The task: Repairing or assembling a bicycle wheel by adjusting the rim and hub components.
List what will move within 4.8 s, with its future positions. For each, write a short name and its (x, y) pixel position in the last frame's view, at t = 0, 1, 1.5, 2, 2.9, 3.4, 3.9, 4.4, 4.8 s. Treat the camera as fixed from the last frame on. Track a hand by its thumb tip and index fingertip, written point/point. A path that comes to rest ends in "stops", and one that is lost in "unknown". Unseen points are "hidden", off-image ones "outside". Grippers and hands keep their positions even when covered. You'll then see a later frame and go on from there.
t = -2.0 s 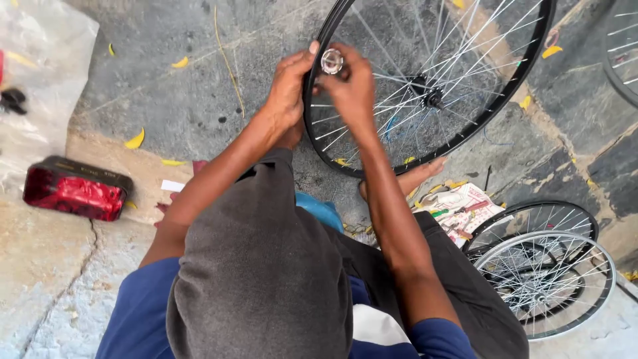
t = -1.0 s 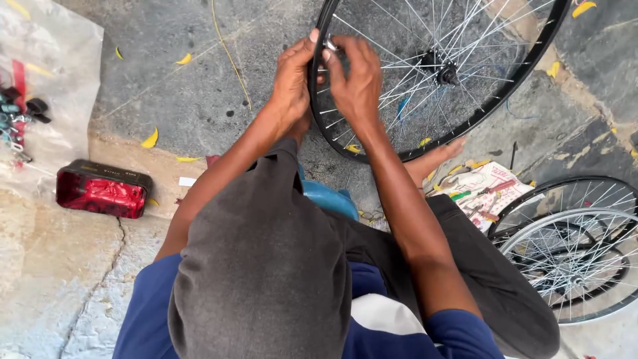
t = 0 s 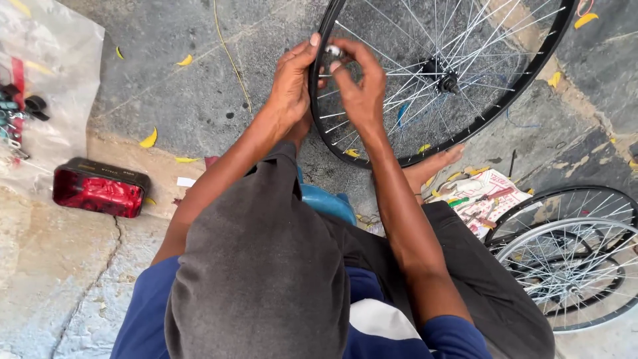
round silver spoke wrench: (334, 54) (336, 44) (334, 51) (335, 45) (332, 39) (339, 47) (332, 44) (338, 39) (336, 46)
left hand: (312, 39)/(326, 46) (312, 38)/(320, 52) (311, 36)/(323, 48) (310, 29)/(323, 50) (312, 22)/(327, 43) outside/(329, 10) (313, 31)/(323, 42) (317, 27)/(328, 41) (313, 23)/(325, 38)
right hand: (331, 70)/(337, 37) (334, 62)/(346, 37) (331, 62)/(342, 53) (332, 62)/(334, 41) (327, 56)/(332, 46) (327, 52)/(339, 43) (332, 57)/(335, 30) (347, 47)/(353, 25) (327, 56)/(336, 27)

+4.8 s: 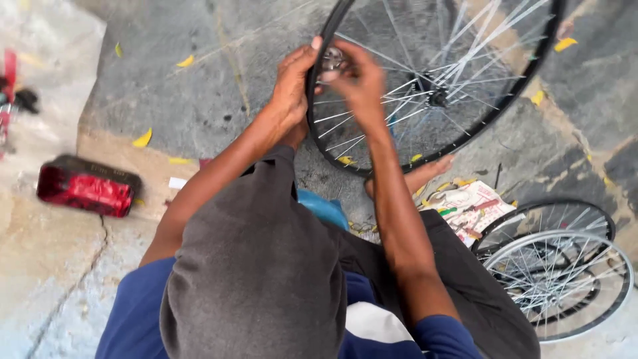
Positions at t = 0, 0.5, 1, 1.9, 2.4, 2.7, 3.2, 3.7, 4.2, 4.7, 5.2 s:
black-rimmed spoked bicycle wheel: (431, 92) (436, 87) (437, 85) (425, 91) (439, 85) (434, 90) (436, 86) (419, 97) (422, 80) (418, 80) (413, 84)
round silver spoke wrench: (332, 61) (336, 55) (339, 53) (345, 57) (367, 36) (382, 23) (343, 60) (303, 96) (339, 62) (328, 54) (321, 56)
left hand: (313, 38)/(323, 53) (319, 43)/(330, 55) (314, 40)/(322, 55) (315, 28)/(323, 46) (322, 36)/(333, 56) (313, 12)/(314, 25) (323, 53)/(330, 33) (268, 77)/(291, 85) (300, 48)/(304, 56) stops
right hand: (324, 69)/(333, 42) (340, 62)/(348, 45) (329, 75)/(336, 41) (336, 71)/(345, 67) (331, 66)/(338, 56) (306, 91)/(324, 84) (301, 101)/(317, 91) (302, 100)/(314, 100) (316, 71)/(330, 67) (324, 60)/(332, 48) (308, 72)/(315, 63)

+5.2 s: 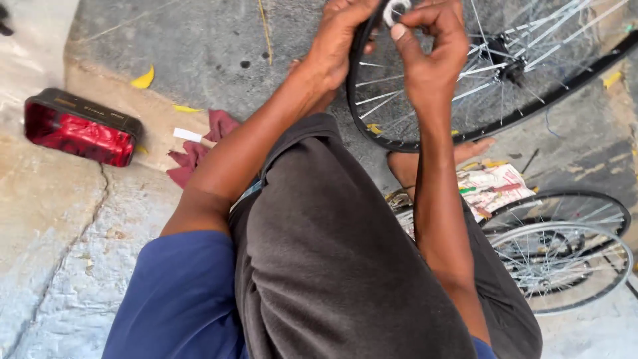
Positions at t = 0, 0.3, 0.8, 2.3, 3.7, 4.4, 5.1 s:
black-rimmed spoked bicycle wheel: (506, 62) (505, 60) (504, 55) (504, 79) (503, 69) (495, 74) (495, 72)
round silver spoke wrench: (397, 11) (399, 13) (395, 11) (398, 19) (389, 20) (384, 23) (381, 23)
left hand: outside/(375, 11) outside/(372, 10) (372, 1)/(372, 8) outside/(397, 15) outside/(380, 15) stops
right hand: (385, 29)/(397, 19) (389, 25)/(403, 10) (397, 13)/(408, 9) (398, 33)/(414, 18) (401, 31)/(405, 11) (377, 46)/(399, 16) (379, 49)/(400, 16)

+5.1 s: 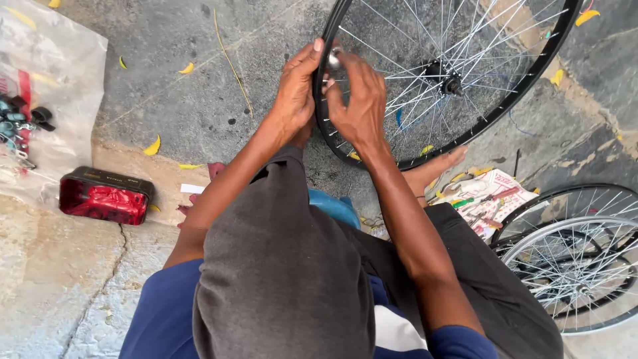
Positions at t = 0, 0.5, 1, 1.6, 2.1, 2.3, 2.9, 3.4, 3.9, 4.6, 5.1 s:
black-rimmed spoked bicycle wheel: (444, 79) (446, 79) (448, 87) (449, 60) (446, 68) (447, 73) (447, 72) (445, 70) (443, 73) (447, 72) (448, 78)
round silver spoke wrench: (335, 59) (338, 61) (340, 63) (357, 56) (337, 53) (340, 61) (341, 63) (340, 60) (335, 60) (340, 56) (344, 62)
left hand: (315, 43)/(332, 50) (319, 50)/(329, 61) (321, 49)/(328, 60) (320, 29)/(321, 46) (315, 35)/(329, 48) (320, 39)/(335, 52) (319, 40)/(335, 52) (323, 45)/(338, 53) (318, 44)/(336, 45) (322, 44)/(343, 53) (325, 47)/(342, 58)
right hand: (336, 80)/(345, 51) (342, 68)/(350, 60) (341, 68)/(347, 45) (360, 59)/(372, 44) (336, 69)/(342, 48) (340, 69)/(353, 45) (339, 72)/(351, 43) (347, 68)/(351, 46) (333, 75)/(335, 42) (341, 67)/(349, 48) (341, 71)/(350, 54)

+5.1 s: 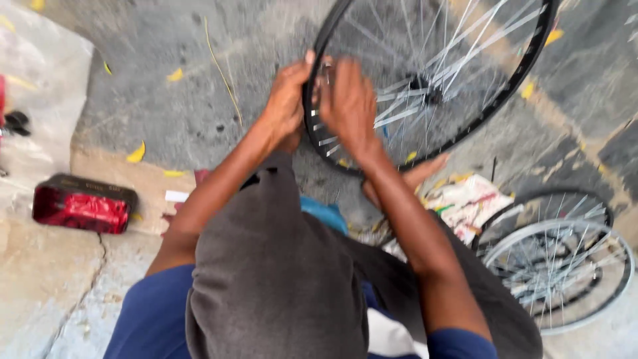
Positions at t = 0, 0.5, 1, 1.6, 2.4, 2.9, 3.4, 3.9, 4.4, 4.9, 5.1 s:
black-rimmed spoked bicycle wheel: (427, 91) (424, 87) (425, 83) (423, 85) (421, 87) (422, 90) (424, 85) (424, 88) (428, 86) (431, 75) (428, 72)
round silver spoke wrench: (328, 72) (349, 56) (325, 59) (321, 57) (318, 61) (323, 62) (324, 55) (322, 59) (324, 55) (343, 49) (326, 46)
left hand: (310, 57)/(326, 68) (308, 35)/(316, 51) (303, 46)/(313, 56) (300, 42)/(308, 56) (296, 44)/(311, 50) (301, 46)/(319, 54) (304, 39)/(317, 52) (308, 48)/(323, 57) (307, 35)/(322, 44) (306, 31)/(313, 48) (305, 31)/(316, 46)
right hand: (325, 81)/(334, 65) (343, 64)/(354, 54) (323, 68)/(329, 50) (316, 72)/(326, 53) (318, 65)/(325, 46) (318, 68)/(328, 55) (324, 63)/(332, 49) (329, 74)/(328, 54) (321, 64)/(330, 48) (347, 54)/(357, 37) (329, 64)/(331, 47)

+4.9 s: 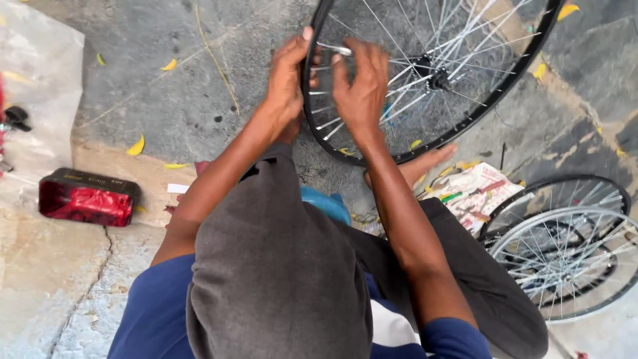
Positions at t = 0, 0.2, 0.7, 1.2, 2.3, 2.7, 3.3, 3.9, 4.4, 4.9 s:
round silver spoke wrench: (342, 51) (325, 48) (325, 51) (327, 53) (324, 56) (318, 64) (348, 53) (350, 55) (329, 50) (332, 50)
left hand: (305, 34)/(312, 51) (304, 34)/(316, 48) (306, 37)/(321, 50) (305, 42)/(318, 51) (308, 33)/(324, 51) stops
right hand: (347, 55)/(356, 38) (328, 66)/(330, 49) (336, 61)/(342, 45) (322, 70)/(331, 54) (336, 68)/(337, 49) (312, 78)/(319, 59) (357, 53)/(361, 44) (357, 51)/(357, 41) (341, 49)/(345, 37) (322, 65)/(327, 41)

